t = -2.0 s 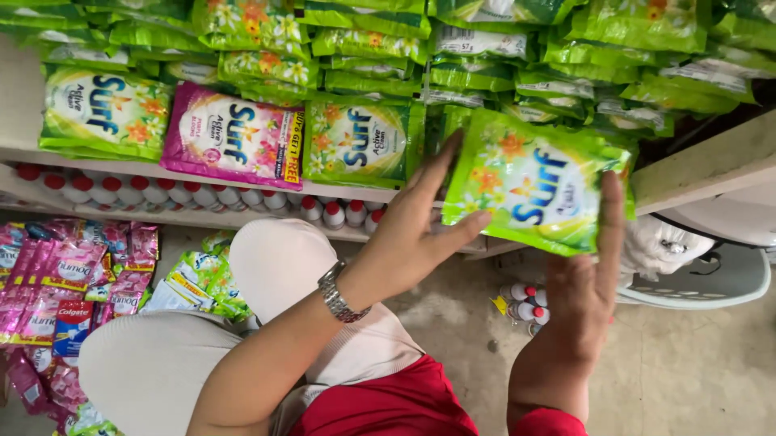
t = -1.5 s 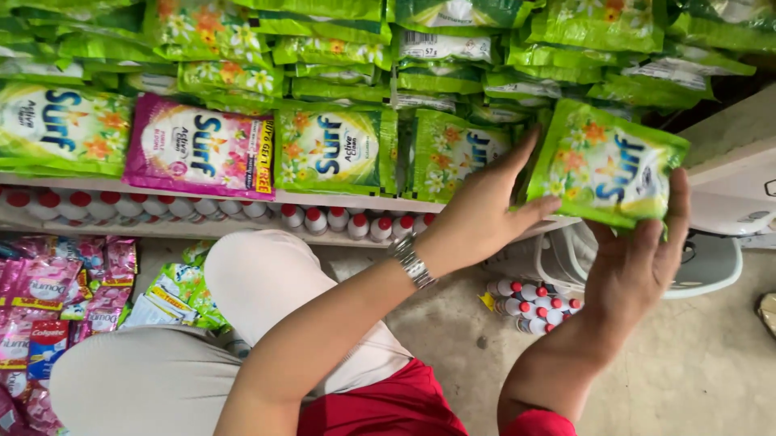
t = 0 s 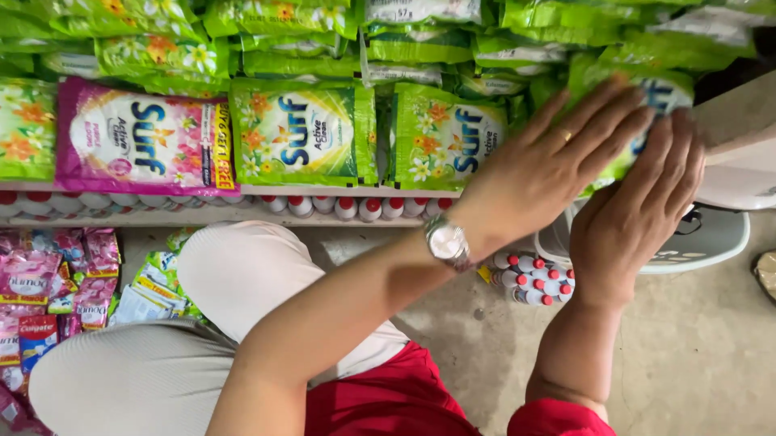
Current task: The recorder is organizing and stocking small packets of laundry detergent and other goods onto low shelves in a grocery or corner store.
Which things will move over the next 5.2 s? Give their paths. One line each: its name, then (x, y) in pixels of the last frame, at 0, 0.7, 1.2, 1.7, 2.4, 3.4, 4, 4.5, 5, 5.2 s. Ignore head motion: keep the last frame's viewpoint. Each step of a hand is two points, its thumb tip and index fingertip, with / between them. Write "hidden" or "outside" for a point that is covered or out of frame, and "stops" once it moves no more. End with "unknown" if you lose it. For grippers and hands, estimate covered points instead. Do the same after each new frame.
green Surf detergent sachet strip: (630, 117) (647, 93) (637, 96) (615, 106) hidden hidden hidden hidden hidden hidden
left hand: (597, 162)/(643, 105) (588, 135)/(644, 80) (578, 173)/(634, 134) (544, 200)/(583, 153) outside outside outside outside outside outside
right hand: (626, 164)/(664, 118) (629, 138)/(671, 90) (573, 182)/(649, 134) (537, 188)/(624, 134) (120, 419)/(96, 411) (48, 405)/(20, 405) (95, 388)/(14, 373) (11, 287)/outside outside outside

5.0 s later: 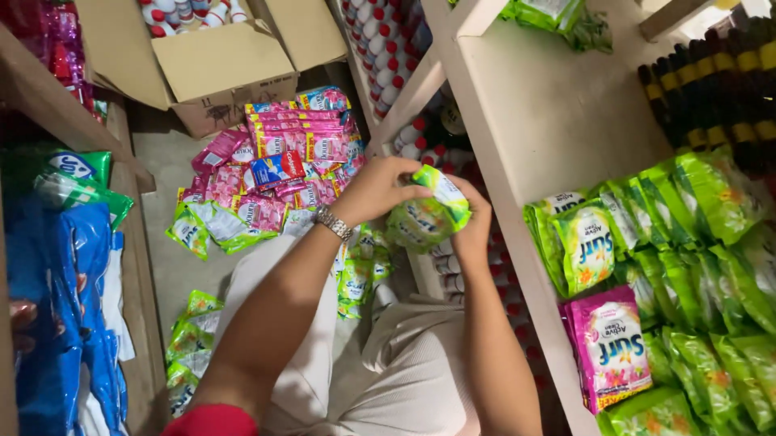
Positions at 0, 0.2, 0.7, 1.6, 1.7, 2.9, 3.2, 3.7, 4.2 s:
green Surf detergent sachet strip: (429, 211) (422, 212) (411, 198) (412, 195) (418, 199) (437, 189) (466, 164) (429, 189) (424, 194)
left hand: (429, 194)/(422, 179) (430, 192)/(418, 184) (417, 171)/(411, 167) (416, 169)/(407, 139) (418, 169)/(406, 139) (407, 169)/(387, 164) (401, 184)/(422, 234) (377, 151)/(406, 156) (401, 161)/(419, 158)
right hand: (443, 199)/(442, 179) (444, 200)/(440, 181) (445, 202)/(440, 186) (446, 190)/(442, 182) (452, 189)/(448, 182) (456, 184)/(453, 179) (470, 183)/(474, 174) (458, 220)/(454, 207) (441, 212)/(435, 204)

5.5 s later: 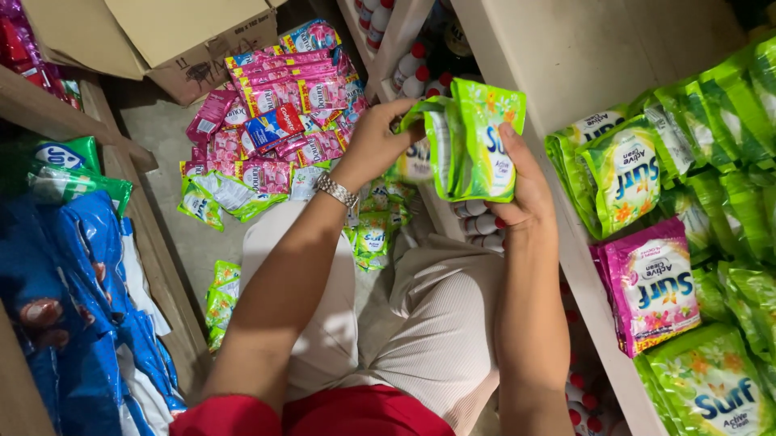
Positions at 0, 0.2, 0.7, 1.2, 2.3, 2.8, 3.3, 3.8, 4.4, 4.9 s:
green Surf detergent sachet strip: (473, 140) (479, 134) (443, 130) (438, 125) (411, 116) (434, 103) (441, 128) (475, 201) outside outside
left hand: (421, 134)/(428, 102) (435, 142)/(446, 135) (432, 161)/(435, 152) (417, 153)/(416, 131) (383, 121)/(400, 117) (409, 118)/(396, 102) (394, 103)/(422, 112) (454, 194)/(458, 155) outside/(743, 402) outside
right hand: (506, 129)/(480, 122) (515, 120)/(487, 111) (467, 124)/(450, 125) (465, 121)/(451, 116) (435, 125)/(429, 111) (454, 121)/(435, 110) (460, 126)/(472, 104) (491, 230)/(517, 195) outside outside

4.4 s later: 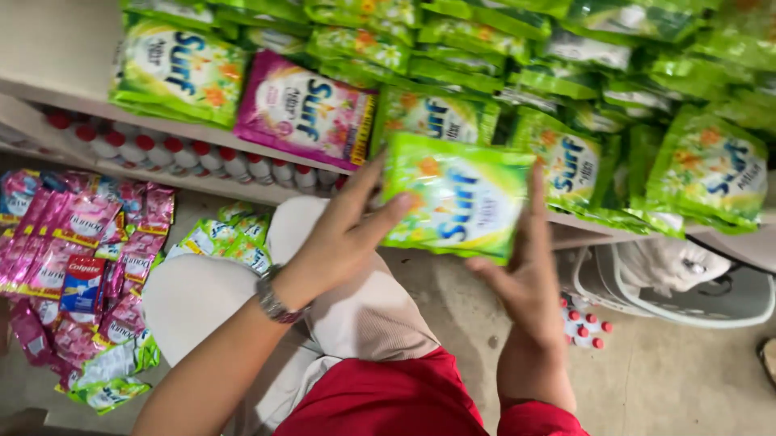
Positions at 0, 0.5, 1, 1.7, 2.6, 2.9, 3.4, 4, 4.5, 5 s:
green Surf detergent sachet strip: (456, 199) (586, 106) (586, 93) (595, 96) (581, 132) stops
green Surf detergent sachet strip: outside outside outside outside outside outside outside outside (247, 434) outside
left hand: (407, 200)/(398, 145) (546, 128)/(528, 69) (546, 158)/(554, 77) (560, 155)/(607, 107) (543, 176)/(584, 128) (283, 219)/(274, 190) outside/(198, 432) outside (222, 412)/(223, 419) outside
right hand: (462, 262)/(533, 168) (583, 166)/(654, 121) (592, 160)/(642, 108) (600, 161)/(632, 124) (570, 193)/(610, 148) (415, 238)/(412, 212) (160, 345)/(145, 350) (131, 337)/(113, 338) (124, 350)/(106, 351) (110, 351)/(67, 335)

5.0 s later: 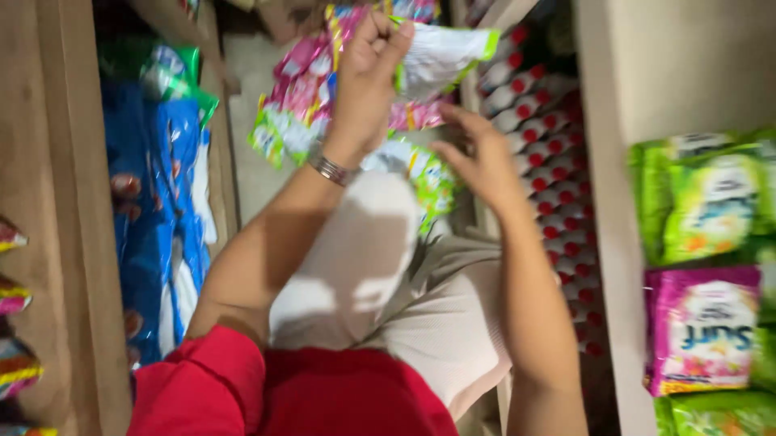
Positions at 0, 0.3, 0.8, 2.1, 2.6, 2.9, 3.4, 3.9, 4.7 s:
green Surf detergent sachet strip: (439, 58) (547, 24) (484, 127) (518, 63) (550, 83) (628, 112) (567, 97) (544, 89) (530, 97)
left hand: (415, 33)/(407, 48) (558, 24)/(536, 41) (509, 33)/(491, 39) (513, 37)/(502, 30) (517, 57)/(500, 49) (564, 59)/(537, 56) (529, 48)/(502, 49) (543, 50)/(522, 40) (512, 88)/(498, 25)
right hand: (435, 147)/(449, 110) (478, 95)/(506, 63) (564, 97)/(544, 81) (556, 67)/(555, 64) (580, 80)/(582, 82) (598, 87)/(614, 99) (567, 103)/(598, 97) (534, 89)/(536, 85) (524, 97)/(501, 95)

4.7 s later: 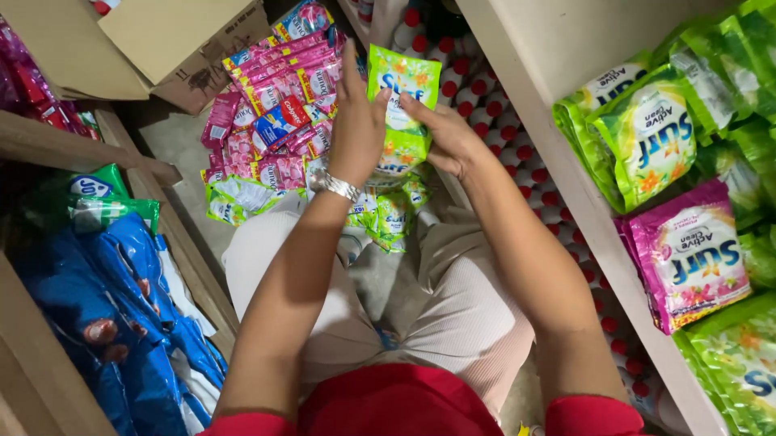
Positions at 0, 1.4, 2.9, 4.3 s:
green Surf detergent sachet strip: (401, 107) (397, 115) (369, 116) (423, 109)
left hand: (392, 92)/(345, 42) (332, 84)/(368, 75) (335, 73)/(344, 60) (412, 135)/(359, 79)
right hand: (408, 97)/(389, 100) (424, 118)/(419, 129) (387, 122)/(396, 95) (446, 71)/(414, 77)

